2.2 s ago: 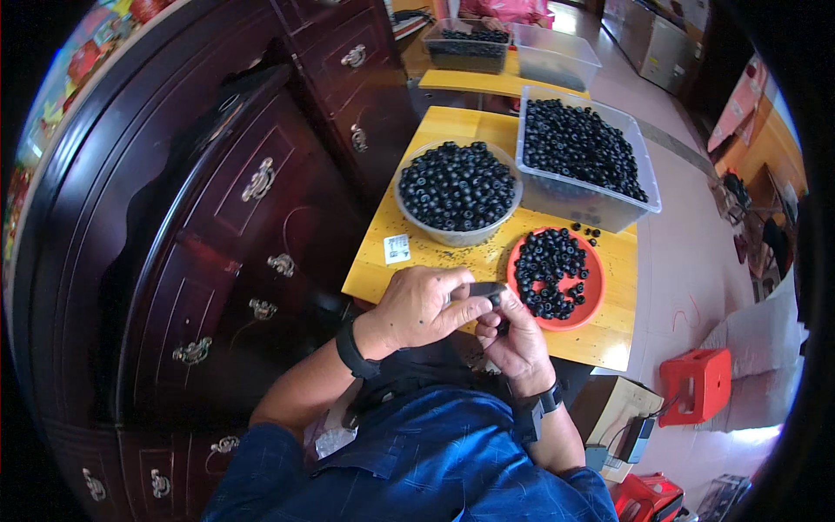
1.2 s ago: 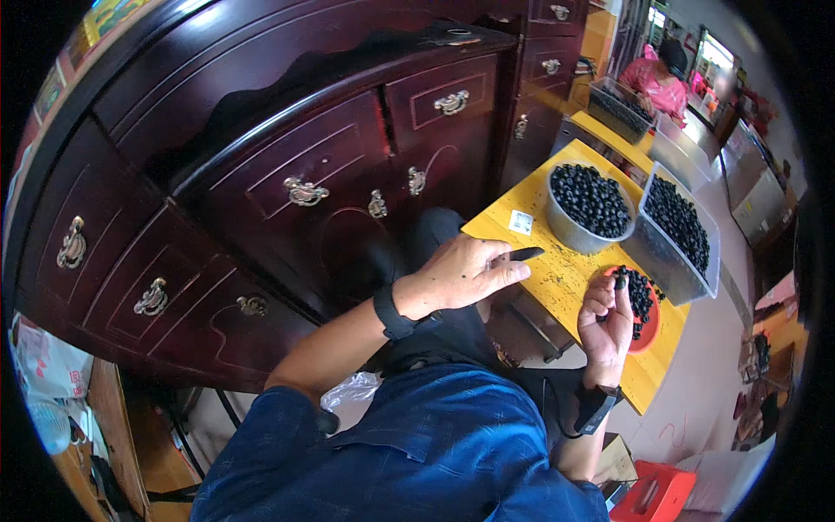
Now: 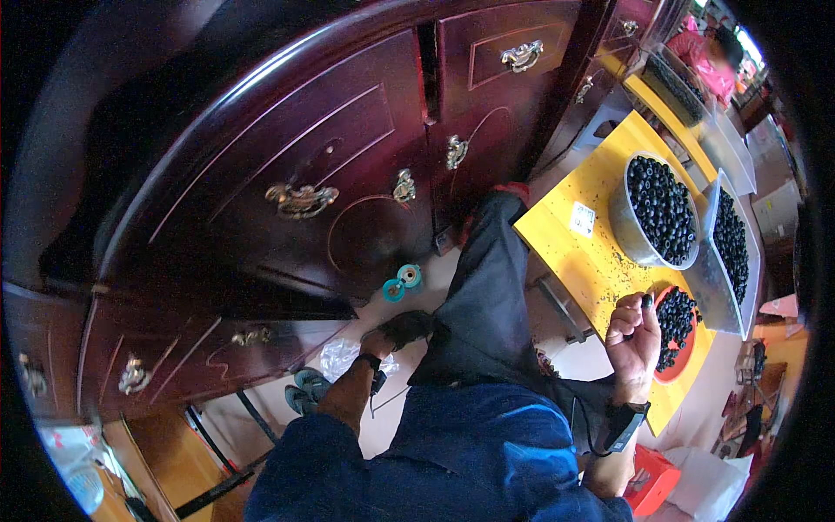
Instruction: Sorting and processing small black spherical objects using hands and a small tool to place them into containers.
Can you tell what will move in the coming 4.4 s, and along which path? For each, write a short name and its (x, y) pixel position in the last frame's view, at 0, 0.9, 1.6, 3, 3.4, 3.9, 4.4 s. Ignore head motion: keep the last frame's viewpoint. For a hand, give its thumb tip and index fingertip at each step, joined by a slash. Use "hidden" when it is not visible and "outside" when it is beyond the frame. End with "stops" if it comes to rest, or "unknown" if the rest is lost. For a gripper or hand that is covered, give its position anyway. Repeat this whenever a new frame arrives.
small black bead: (646, 301) (639, 299) (631, 316) (637, 325) (641, 329) (646, 327) (623, 311)
left hand: (397, 337)/(394, 337) (425, 327)/(427, 329) (411, 327)/(411, 325) (393, 335)/(393, 333) (390, 323)/(388, 323) (383, 320)/(381, 322) (534, 338)/(538, 332)
right hand: (651, 297)/(644, 296) (646, 296)/(640, 298) (641, 315)/(633, 317) (645, 323)/(638, 328) (650, 325)/(642, 332) (654, 326)/(648, 326) (632, 312)/(625, 308)

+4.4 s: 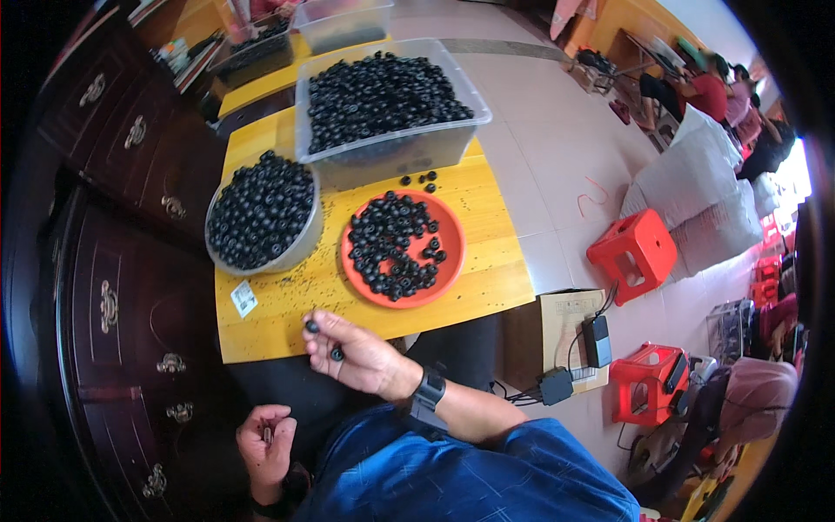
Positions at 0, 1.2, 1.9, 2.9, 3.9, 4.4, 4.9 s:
small metal knife blade: (267, 435) (233, 287) (323, 316) hidden (425, 275) (352, 308) (329, 287)
small black bead: (312, 326) (263, 262) hidden hidden hidden hidden hidden
small black bead: (337, 354) hidden (338, 302) hidden hidden hidden (375, 282)
left hand: (287, 421)/(284, 416) (266, 272)/(258, 260) (325, 324)/(317, 301) (426, 275)/(419, 262) (382, 273)/(378, 243) (341, 312)/(339, 293) (346, 298)/(339, 286)
right hand: (323, 314)/(311, 322) (391, 253)/(385, 265) (345, 251)/(314, 263) (296, 285)/(284, 342) (382, 283)/(368, 285) (354, 296)/(352, 289) (389, 273)/(375, 270)

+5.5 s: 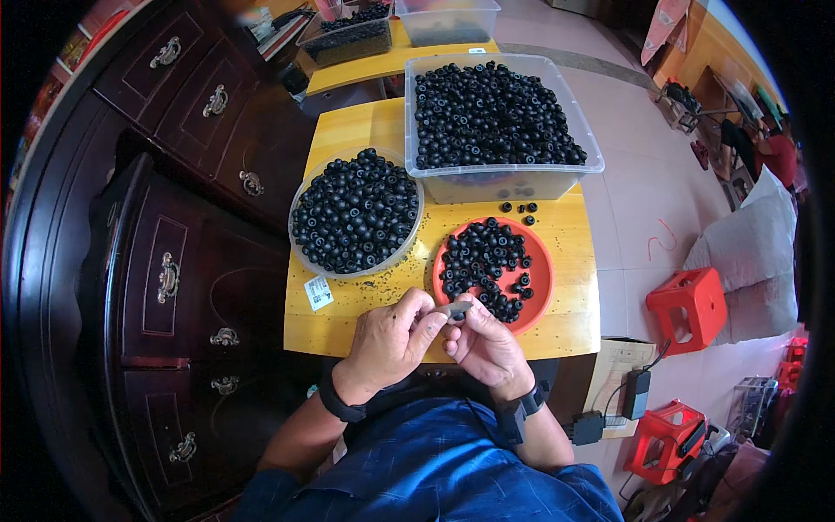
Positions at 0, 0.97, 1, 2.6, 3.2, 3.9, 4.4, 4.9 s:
small metal knife blade: (451, 311) (433, 317) (433, 317) (344, 344) (384, 352) (412, 366) (395, 359) (396, 354)
small black bead: (458, 316) (444, 326) (444, 326) hidden hidden hidden hidden hidden
handful of black beads: hidden hidden hidden hidden (487, 292) (492, 297) (496, 289) (528, 295)
left hand: (441, 314)/(430, 312) (443, 337)/(419, 326) (445, 337)/(419, 326) (360, 354)/(355, 362) (392, 361)/(384, 361) (420, 378)/(411, 375) (406, 369)/(395, 373) (406, 367)/(394, 368)
right hand: (474, 305)/(461, 301) (458, 314)/(450, 313) (457, 314)/(450, 313) (367, 264)/(372, 258) (476, 320)/(476, 293) (472, 313)/(482, 296) (475, 295)/(488, 294) (541, 260)/(522, 264)

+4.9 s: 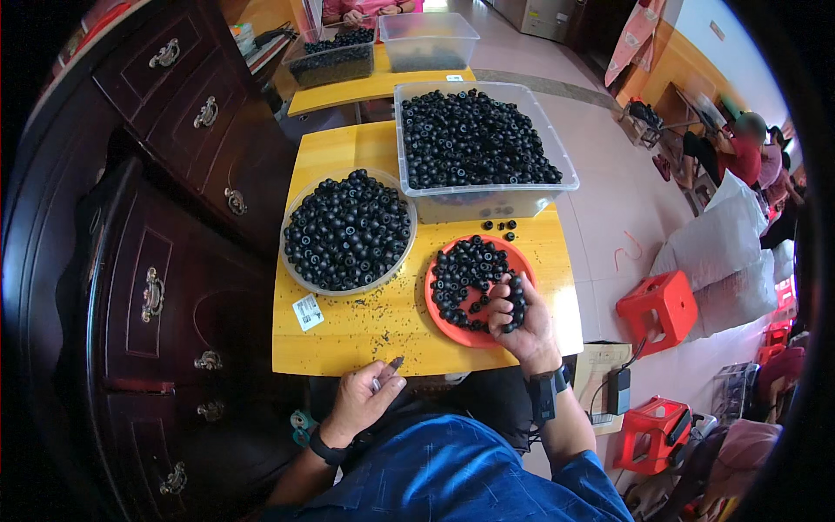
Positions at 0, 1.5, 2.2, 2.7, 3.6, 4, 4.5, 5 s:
small metal knife blade: (390, 369) (390, 356) (413, 361) (402, 364) (384, 362) (372, 360) (390, 359) (400, 363)
handful of black beads: (514, 304) (452, 348) (424, 377) (424, 378) (426, 381) stops
left hand: (402, 381)/(389, 383) (406, 367)/(401, 357) (408, 370)/(405, 354) (406, 370)/(404, 354) (405, 368)/(404, 353) (399, 366)/(401, 358) (393, 369)/(386, 364) (416, 379)/(392, 373)
right hand: (524, 272)/(507, 275) (469, 319)/(438, 312) (426, 340)/(399, 337) (416, 352)/(400, 343) (415, 349)/(396, 352) (414, 352)/(404, 356) (419, 348)/(416, 357) (413, 357)/(414, 359)

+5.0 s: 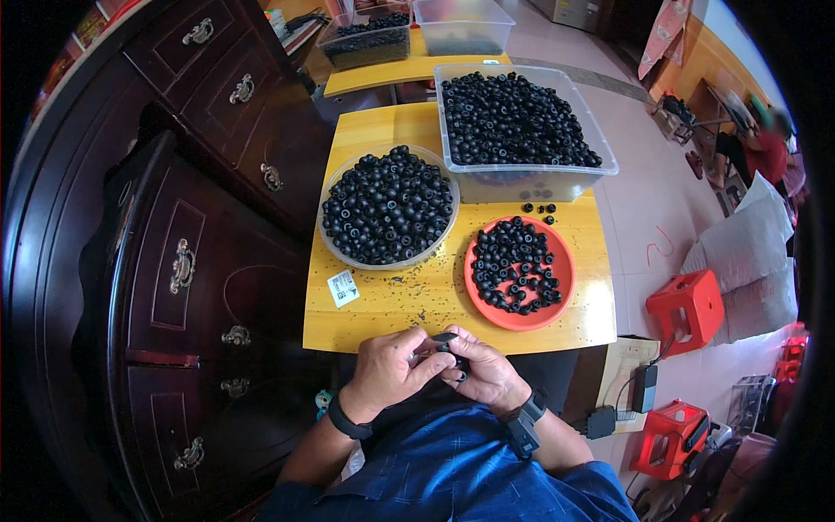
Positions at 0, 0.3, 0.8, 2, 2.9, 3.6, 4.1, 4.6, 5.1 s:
small metal knife blade: (437, 342) (439, 343) (425, 339) (437, 343) (420, 341) (413, 328) (431, 336) (432, 340) (418, 338)
handful of black beads: (461, 365) (461, 367) (454, 364) (442, 373) (446, 367) (458, 359) (458, 365) stops
left hand: (453, 359)/(427, 352) (453, 358)/(424, 355) (439, 347)/(439, 333) (434, 356)/(429, 341) (434, 350)/(429, 338) (431, 341)/(426, 337) (449, 352)/(424, 343) (446, 353)/(418, 352) (442, 345)/(436, 328)
right hand: (450, 336)/(451, 339) (451, 337)/(451, 337) (447, 330)/(441, 336) (439, 342)/(428, 344) (441, 335)/(430, 343) (453, 328)/(450, 336) stops

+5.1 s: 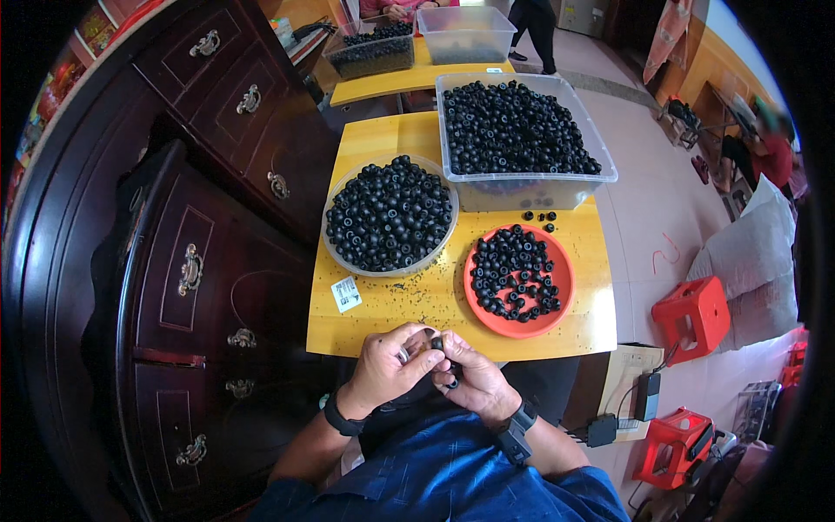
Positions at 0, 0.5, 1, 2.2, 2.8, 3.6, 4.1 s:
small metal knife blade: (416, 343) (393, 272) (394, 187) (427, 343) (414, 348) (407, 331) (401, 332)
handful of black beads: (453, 373) (451, 363) (458, 356) (452, 371) stops
left hand: (439, 351)/(434, 334) (408, 283)/(398, 275) (399, 208)/(388, 198) (440, 356)/(435, 337) (436, 355)/(432, 336) (427, 344)/(430, 338) (423, 346)/(427, 337)
right hand: (448, 337)/(445, 343) (453, 333)/(438, 336) (466, 326)/(441, 325) (442, 344)/(434, 343) (443, 343)/(436, 345) (449, 343)/(441, 347) (457, 343)/(447, 347)

